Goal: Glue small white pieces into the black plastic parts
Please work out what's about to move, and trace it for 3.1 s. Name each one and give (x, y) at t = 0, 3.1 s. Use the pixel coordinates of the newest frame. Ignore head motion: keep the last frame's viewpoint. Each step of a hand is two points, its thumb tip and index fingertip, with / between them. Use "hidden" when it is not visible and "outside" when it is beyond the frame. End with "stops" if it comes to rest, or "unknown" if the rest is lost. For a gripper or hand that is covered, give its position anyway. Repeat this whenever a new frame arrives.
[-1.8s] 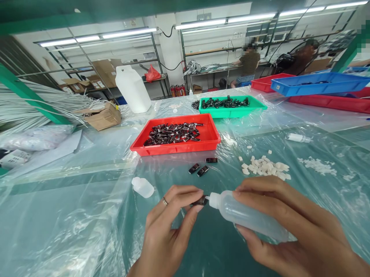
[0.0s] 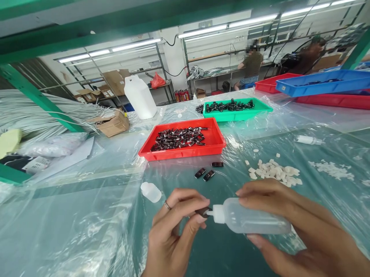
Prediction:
translucent glue squeeze bottle: (251, 216) (268, 232)
right hand: (257, 226)/(240, 206) (284, 269)/(251, 234)

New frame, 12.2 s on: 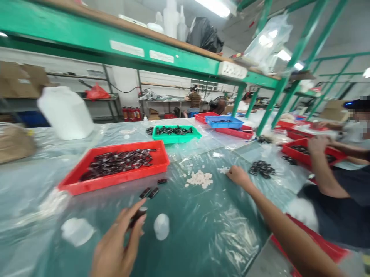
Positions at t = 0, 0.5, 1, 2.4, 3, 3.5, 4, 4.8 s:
black plastic part: (138, 215) (139, 216) (139, 217) (148, 227) (150, 228) (150, 228) (147, 226) hidden
small white piece: hidden (225, 177) (174, 182) (152, 219) (153, 220) (153, 222) (152, 218) hidden
right hand: (226, 173)/(228, 171) (218, 176)/(219, 175) (172, 180)/(174, 182) (161, 220)/(153, 221) (161, 221)/(153, 221) (162, 223)/(151, 223) (163, 216)/(151, 215) (170, 232)/(163, 217)

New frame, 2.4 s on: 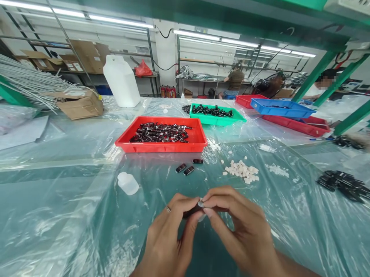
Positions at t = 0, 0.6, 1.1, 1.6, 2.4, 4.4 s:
translucent glue squeeze bottle: (202, 215) (202, 215) (202, 215) (202, 215) (202, 208) (215, 191)
black plastic part: (181, 168) (181, 168) (181, 168) (181, 168) (182, 168) (180, 200)
left hand: (194, 211)/(203, 204) (195, 215)/(204, 206) (194, 215)/(204, 207) (192, 210)/(200, 201) (186, 171)/(183, 166) (179, 204)/(182, 194)
right hand: (210, 209)/(203, 208) (211, 210)/(203, 208) (210, 213)/(201, 210) (213, 205)/(200, 200) (212, 220)/(204, 201) (220, 205)/(215, 185)

